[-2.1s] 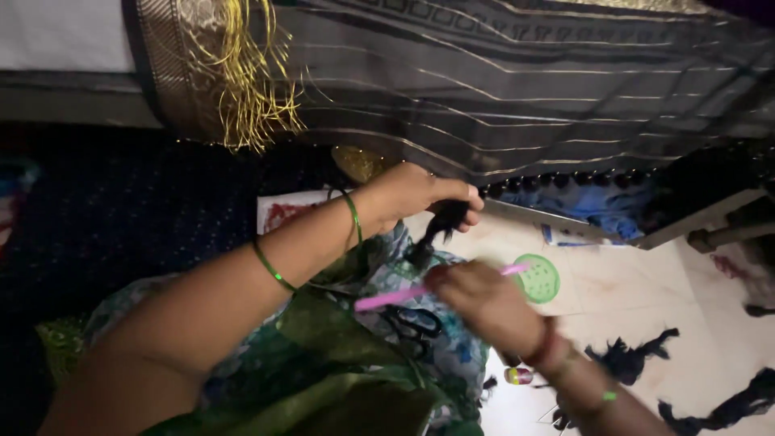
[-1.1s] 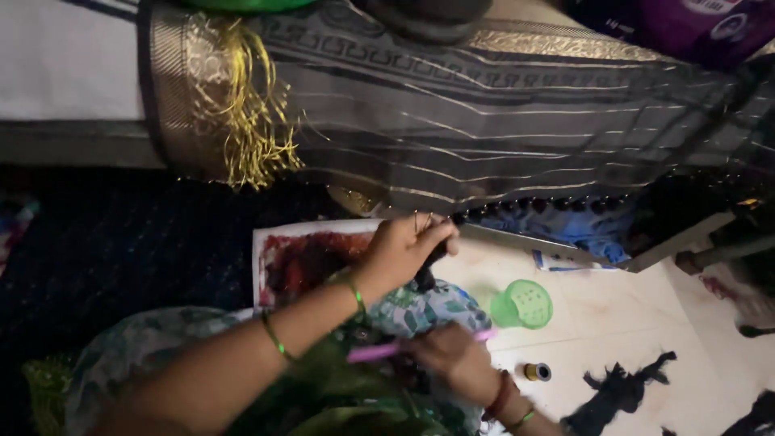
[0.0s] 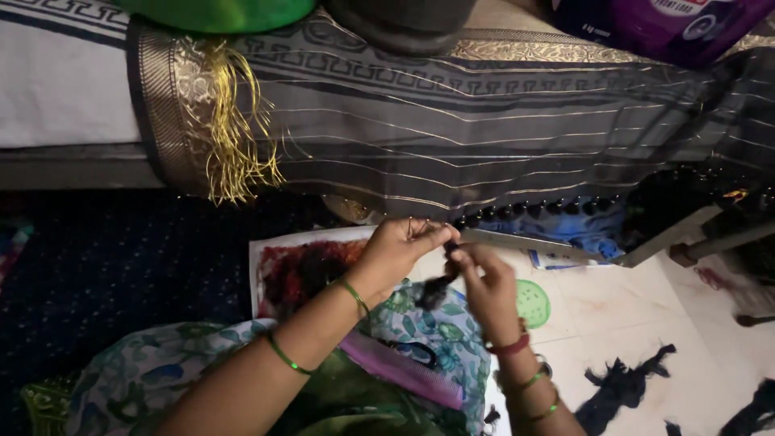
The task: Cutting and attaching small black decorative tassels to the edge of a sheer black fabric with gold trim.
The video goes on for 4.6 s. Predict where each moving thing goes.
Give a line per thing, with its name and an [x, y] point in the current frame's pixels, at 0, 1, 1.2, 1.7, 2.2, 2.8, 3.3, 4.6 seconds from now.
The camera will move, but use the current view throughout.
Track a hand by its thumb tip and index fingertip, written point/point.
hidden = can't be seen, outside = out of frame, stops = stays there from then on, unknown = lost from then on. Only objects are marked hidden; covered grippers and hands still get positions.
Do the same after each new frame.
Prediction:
black tassel thread bundle: [443, 275] [424, 259] [431, 248] [420, 255] [420, 251] [415, 261] [421, 254] [397, 228]
left hand: [446, 233]/[454, 235] [448, 229]/[448, 234] [443, 226]/[448, 231] [428, 209]/[437, 215] [431, 217]/[440, 228] [434, 218]/[443, 229] [438, 219]/[447, 232] [421, 220]/[418, 210]
right hand: [464, 254]/[459, 252] [485, 229]/[486, 227] [443, 263]/[444, 257] [594, 276]/[576, 285] [667, 258]/[649, 262] [441, 292]/[441, 236] [458, 300]/[462, 257] [425, 195]/[418, 189]

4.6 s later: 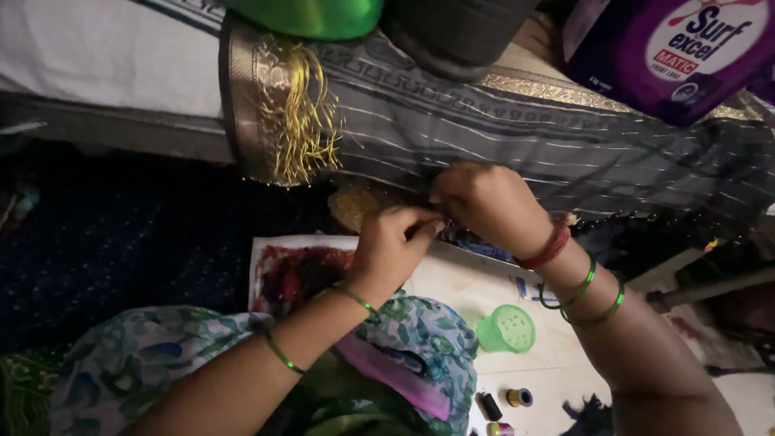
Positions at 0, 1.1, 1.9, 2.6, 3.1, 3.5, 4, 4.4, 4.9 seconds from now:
black tassel thread bundle: [414, 230] [399, 267] [409, 230] [413, 272] [416, 269] [407, 265] [411, 242] [421, 254] [431, 268]
left hand: [437, 225]/[435, 216] [438, 240]/[444, 233] [430, 227]/[432, 222] [443, 245]/[447, 241] [442, 242]/[447, 239] [439, 244]/[443, 236] [438, 239]/[435, 231] [434, 236]/[438, 230] [444, 245]/[445, 236]
right hand: [444, 203]/[438, 197] [457, 250]/[464, 225] [439, 213]/[432, 202] [459, 250]/[463, 237] [457, 249]/[464, 234] [464, 252]/[462, 244] [460, 234]/[452, 224] [446, 212]/[443, 201] [461, 240]/[458, 240]

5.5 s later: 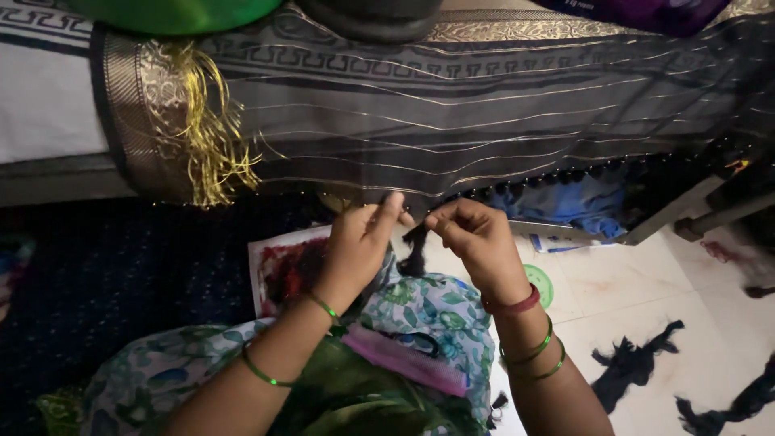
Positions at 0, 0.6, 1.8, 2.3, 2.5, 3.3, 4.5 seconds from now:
black tassel thread bundle: [414, 249] [403, 235] [419, 260] [409, 245] [420, 262] [429, 264] [401, 245]
left hand: [398, 200]/[403, 209] [419, 225]/[412, 222] [420, 228]/[410, 227] [424, 242]/[419, 238] [419, 255]/[422, 249] [412, 242]/[425, 222] [431, 239]/[428, 230]
right hand: [434, 221]/[432, 224] [431, 220]/[433, 222] [431, 238]/[418, 216] [448, 225]/[445, 222] [445, 213]/[447, 208] [444, 239]/[447, 236] [446, 229]/[443, 223]

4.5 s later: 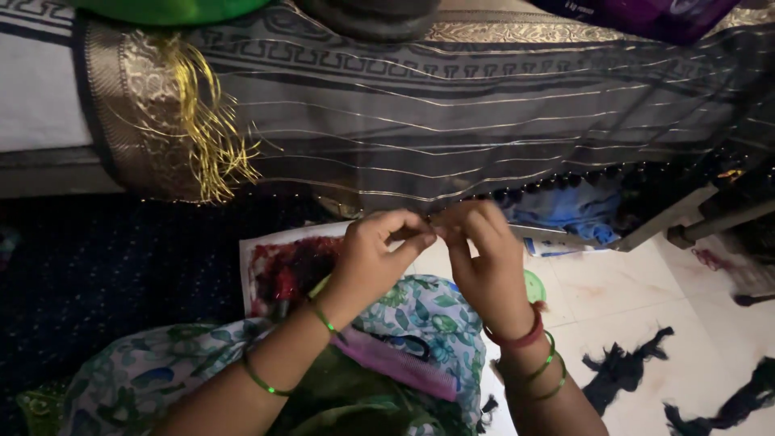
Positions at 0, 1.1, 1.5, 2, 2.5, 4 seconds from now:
black tassel thread bundle: [400, 246] [409, 261] [413, 267] [404, 273] [399, 251] [384, 263]
gold thread strand: [432, 228] [433, 235] [435, 238] [433, 236] [442, 241] [397, 204]
left hand: [431, 240]/[428, 231] [430, 243]/[425, 235] [430, 243]/[428, 238] [428, 243]/[425, 237] [434, 245]/[430, 240] [391, 213]/[387, 214]
right hand: [446, 231]/[444, 224] [463, 238]/[465, 228] [441, 245]/[445, 233] [441, 244]/[445, 232] [451, 245]/[452, 240] [443, 375]/[430, 349]

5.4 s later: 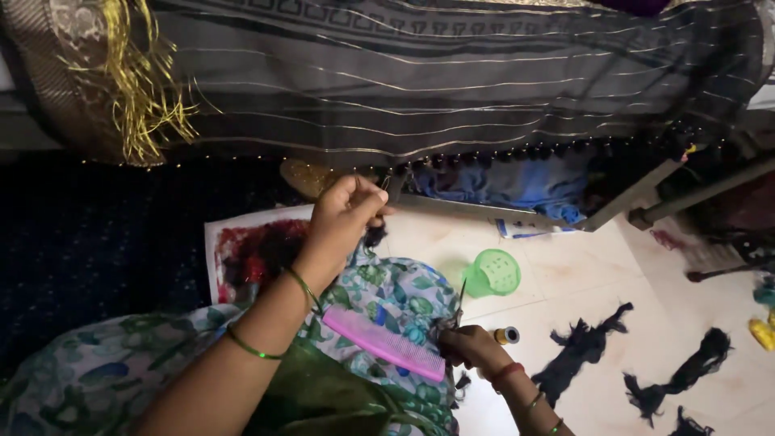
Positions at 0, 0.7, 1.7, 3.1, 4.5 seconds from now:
black-handled scissors: [455, 325] [465, 284] [452, 271] [458, 222] [300, 267]
black tassel thread bundle: [379, 218] [370, 216] [374, 217] [369, 238] [312, 241]
left hand: [382, 193]/[379, 195] [380, 184]/[374, 188] [373, 180]/[372, 170] [385, 200]/[391, 205] [301, 215]/[320, 218]
right hand: [444, 331]/[443, 352] [466, 338]/[474, 321] [482, 326]/[491, 313] [485, 267]/[498, 230] [343, 291]/[341, 241]

